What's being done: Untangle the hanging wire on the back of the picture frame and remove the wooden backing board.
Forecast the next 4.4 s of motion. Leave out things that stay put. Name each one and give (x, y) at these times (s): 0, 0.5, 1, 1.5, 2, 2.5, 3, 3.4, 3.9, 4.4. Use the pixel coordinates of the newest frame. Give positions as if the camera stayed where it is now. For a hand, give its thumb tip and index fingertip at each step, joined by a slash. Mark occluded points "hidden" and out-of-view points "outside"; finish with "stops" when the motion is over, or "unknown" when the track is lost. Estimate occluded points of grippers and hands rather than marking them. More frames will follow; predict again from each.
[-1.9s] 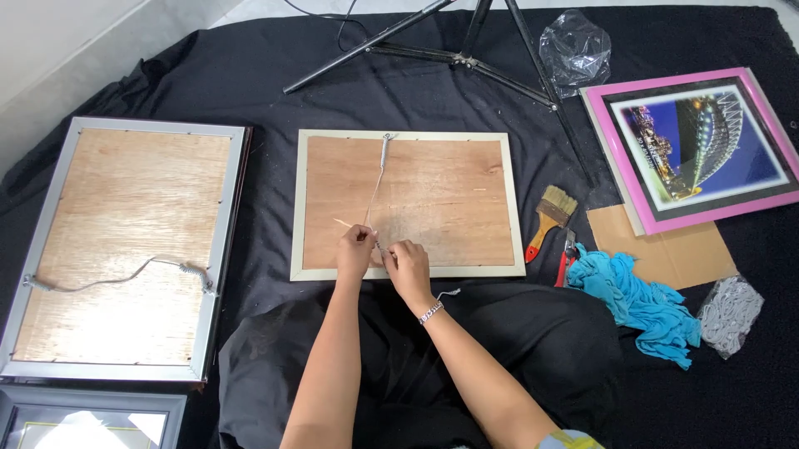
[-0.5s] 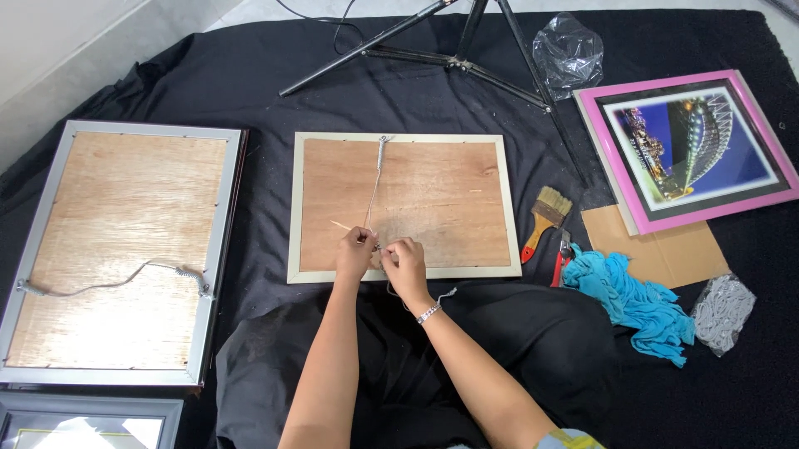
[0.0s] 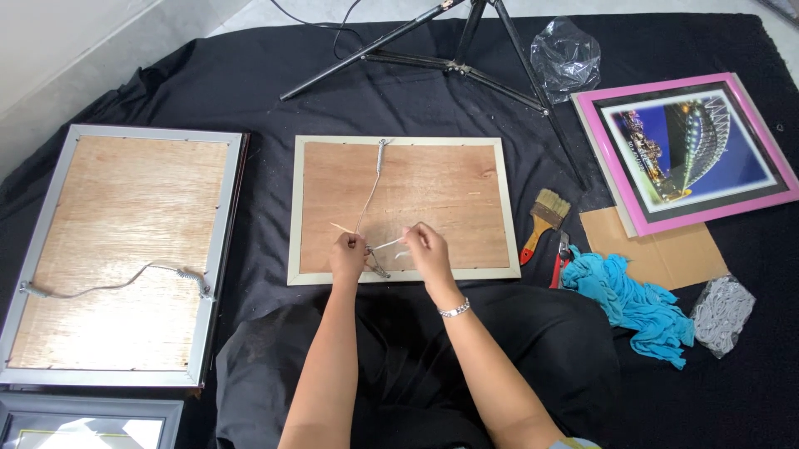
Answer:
left hand: (362, 239)/(364, 243) (375, 237)/(375, 240) (375, 239)/(375, 242) (365, 238)/(367, 243) (357, 241)/(359, 245) (373, 239)/(373, 241) (377, 239)/(374, 241) (366, 239)/(364, 243) (361, 239)/(360, 244) (380, 240)/(379, 243)
right hand: (403, 230)/(402, 243) (390, 252)/(390, 246) (384, 252)/(386, 256) (380, 247)/(387, 261) (377, 252)/(391, 266) (381, 255)/(386, 242) (384, 247)/(383, 245) (395, 236)/(393, 249) (382, 239)/(384, 256) (390, 250)/(387, 240)

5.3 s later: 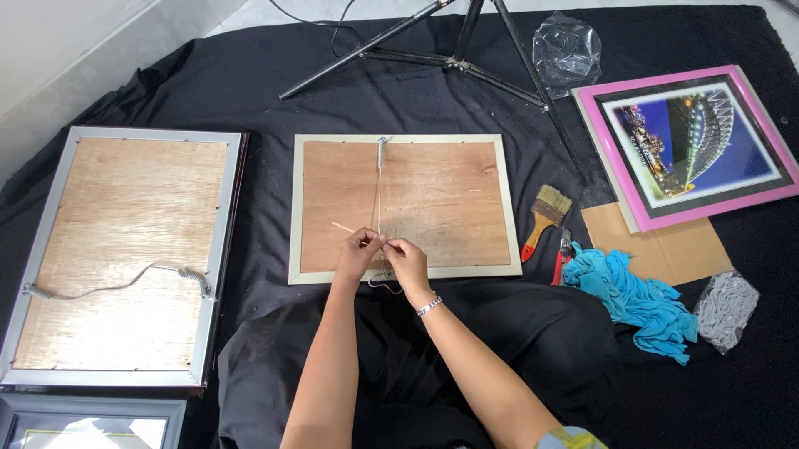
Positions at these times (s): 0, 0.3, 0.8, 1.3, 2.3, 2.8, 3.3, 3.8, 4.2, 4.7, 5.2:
left hand: (385, 237)/(383, 240) (384, 237)/(382, 240) (387, 238)/(384, 239) (377, 237)/(377, 239) (373, 234)/(373, 237) (379, 235)/(378, 238) (377, 236)/(376, 240) (372, 238)/(371, 242) (370, 239)/(370, 243) stops
right hand: (382, 247)/(382, 243) (384, 249)/(389, 249) (381, 256)/(381, 246) (380, 247)/(379, 253) (386, 247)/(386, 237) (379, 248)/(380, 245) (381, 244)/(377, 247) (388, 237)/(387, 253) (377, 246)/(386, 261) (393, 256)/(408, 268) (391, 253)/(394, 238)

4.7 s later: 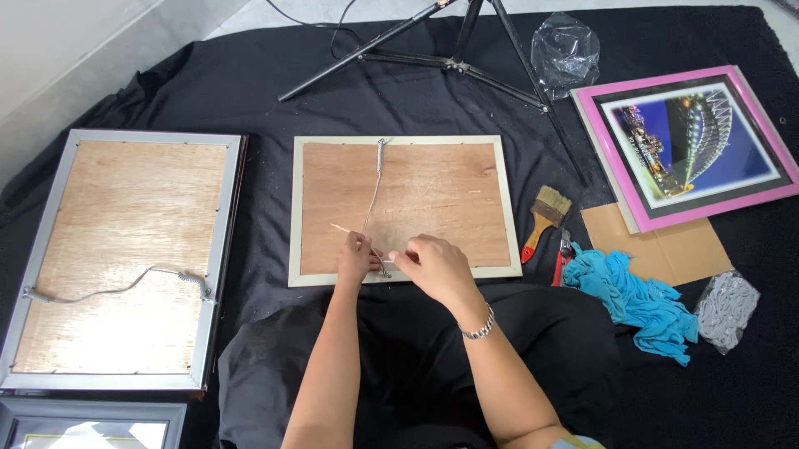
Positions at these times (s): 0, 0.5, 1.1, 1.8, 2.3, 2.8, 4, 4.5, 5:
grey-white hanging wire: (376, 253) (373, 252) (374, 252) (373, 256) (389, 245) (394, 253) (358, 241) (375, 237) (403, 230)
left hand: (367, 237)/(369, 240) (368, 235)/(368, 239) (372, 235)/(372, 240) (370, 234)/(369, 239) (362, 232)/(364, 236) (376, 238)/(370, 239) (339, 221)/(338, 221) (346, 237)/(341, 230) (350, 253)/(349, 244)
right hand: (394, 257)/(410, 269) (393, 254)/(396, 239) (378, 255)/(376, 252) (392, 248)/(386, 253) (459, 201)/(449, 206) (501, 196)/(498, 199) (370, 262)/(375, 269) (412, 230)/(407, 238) (428, 216)/(427, 214)

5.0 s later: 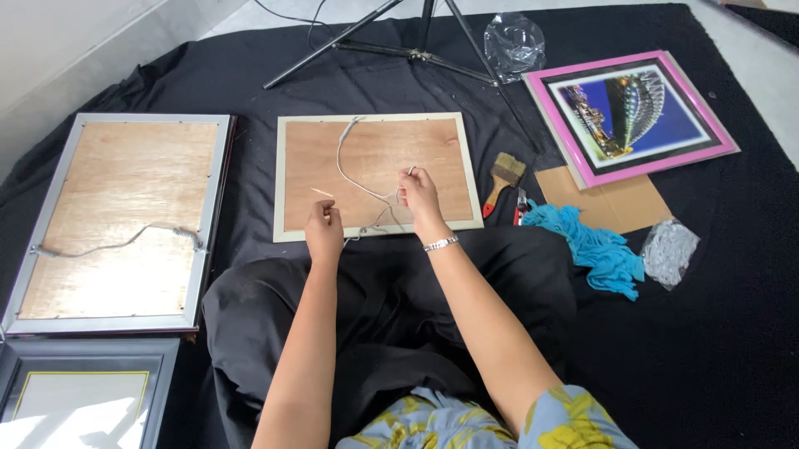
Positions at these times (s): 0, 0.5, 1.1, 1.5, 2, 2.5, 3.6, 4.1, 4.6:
grey-white hanging wire: (381, 197) (355, 191) (389, 160) (416, 139) (387, 160) (372, 174) (428, 108) stops
left hand: (332, 210)/(331, 204) (313, 170)/(309, 158) (401, 199)/(396, 189) (365, 199)/(341, 171) (387, 215)/(384, 211) (385, 205)/(384, 203) (325, 190)/(320, 190) (273, 205)/(259, 217) (299, 193)/(276, 190)
right hand: (400, 174)/(400, 173) (361, 164)/(360, 160) (422, 128)/(418, 124) (476, 127)/(470, 129) (385, 183)/(384, 182) (383, 212)/(372, 194) (459, 162)/(474, 160) (465, 178)/(474, 183) (461, 173)/(464, 174)

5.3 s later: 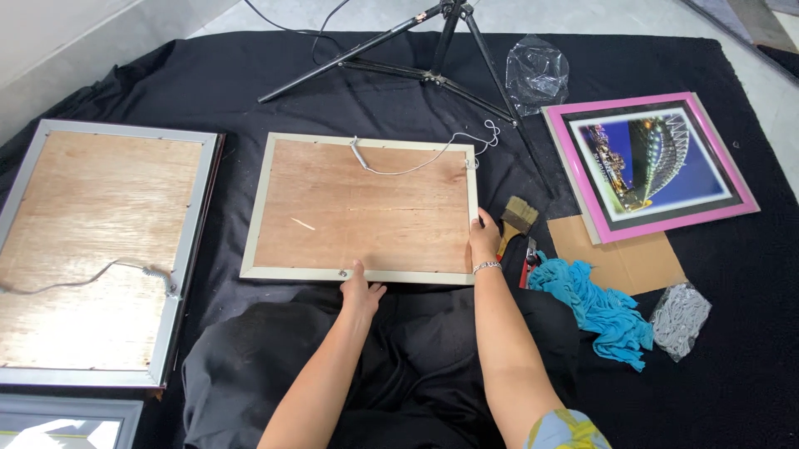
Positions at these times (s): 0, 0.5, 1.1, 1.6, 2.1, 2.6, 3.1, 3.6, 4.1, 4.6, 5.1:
cream picture frame with wooden backing: (366, 208) (365, 210) (374, 216) (387, 220) (384, 183) (375, 128) (408, 120) (403, 167) (404, 194) (388, 196) (382, 201)
grey-white hanging wire: (441, 151) (441, 151) (441, 151) (458, 168) (501, 153) (505, 133) (453, 227) (411, 268) (404, 271) (394, 263) (397, 256)
left hand: (357, 258)/(347, 281) (372, 257)/(350, 277) (375, 264)/(358, 275) (382, 278)/(359, 285) (371, 263)/(345, 262) (319, 210)/(282, 190) (298, 104)/(313, 48) (365, 105)/(387, 73) (385, 141)/(405, 115) (368, 143)/(387, 123) (373, 151)/(388, 129)
right hand: (474, 220)/(477, 209) (454, 197)/(460, 190) (372, 152)/(385, 151) (378, 160)/(405, 153) (446, 138)/(465, 127) (497, 138)/(498, 138) (455, 210)/(467, 207) (416, 252)/(418, 254) (418, 247)/(412, 252) (403, 246)/(397, 254) (403, 242)/(392, 250)

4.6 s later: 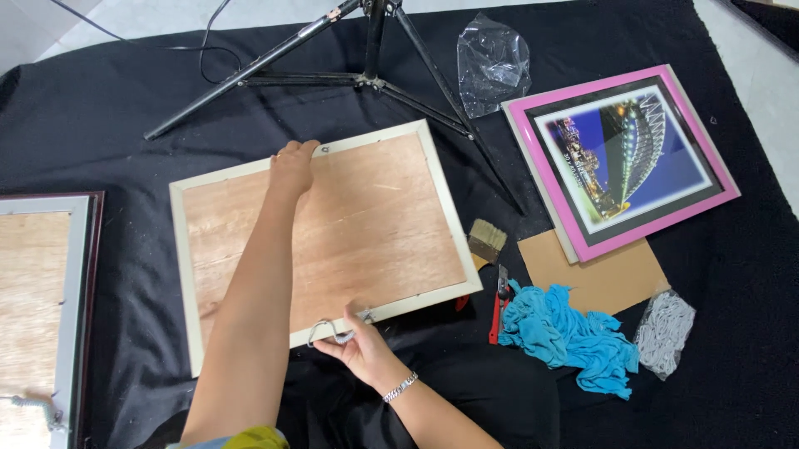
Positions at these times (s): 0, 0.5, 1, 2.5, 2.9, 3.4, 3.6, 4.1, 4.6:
cream picture frame with wooden backing: (326, 239) (321, 243) (330, 224) (332, 210) (324, 220) (303, 231) (294, 236) stops
grey-white hanging wire: (337, 332) (340, 321) (348, 294) (354, 256) (393, 273) (360, 214) (364, 210) (354, 214) (369, 215)
left hand: (296, 171)/(317, 143) (306, 175)/(322, 146) (331, 243)/(331, 238) (269, 280)/(293, 276) (272, 288)/(287, 292) (262, 312)/(247, 335) (270, 311)/(247, 336) (319, 299)/(314, 295) (344, 302)/(335, 290)
right hand: (346, 306)/(341, 314) (347, 299)/(336, 309) (356, 280)/(350, 285) (370, 286)/(369, 287) (436, 278)/(434, 271) (378, 236)/(383, 222) (354, 290)/(344, 280) (351, 299)/(339, 288) (356, 297)/(342, 296)

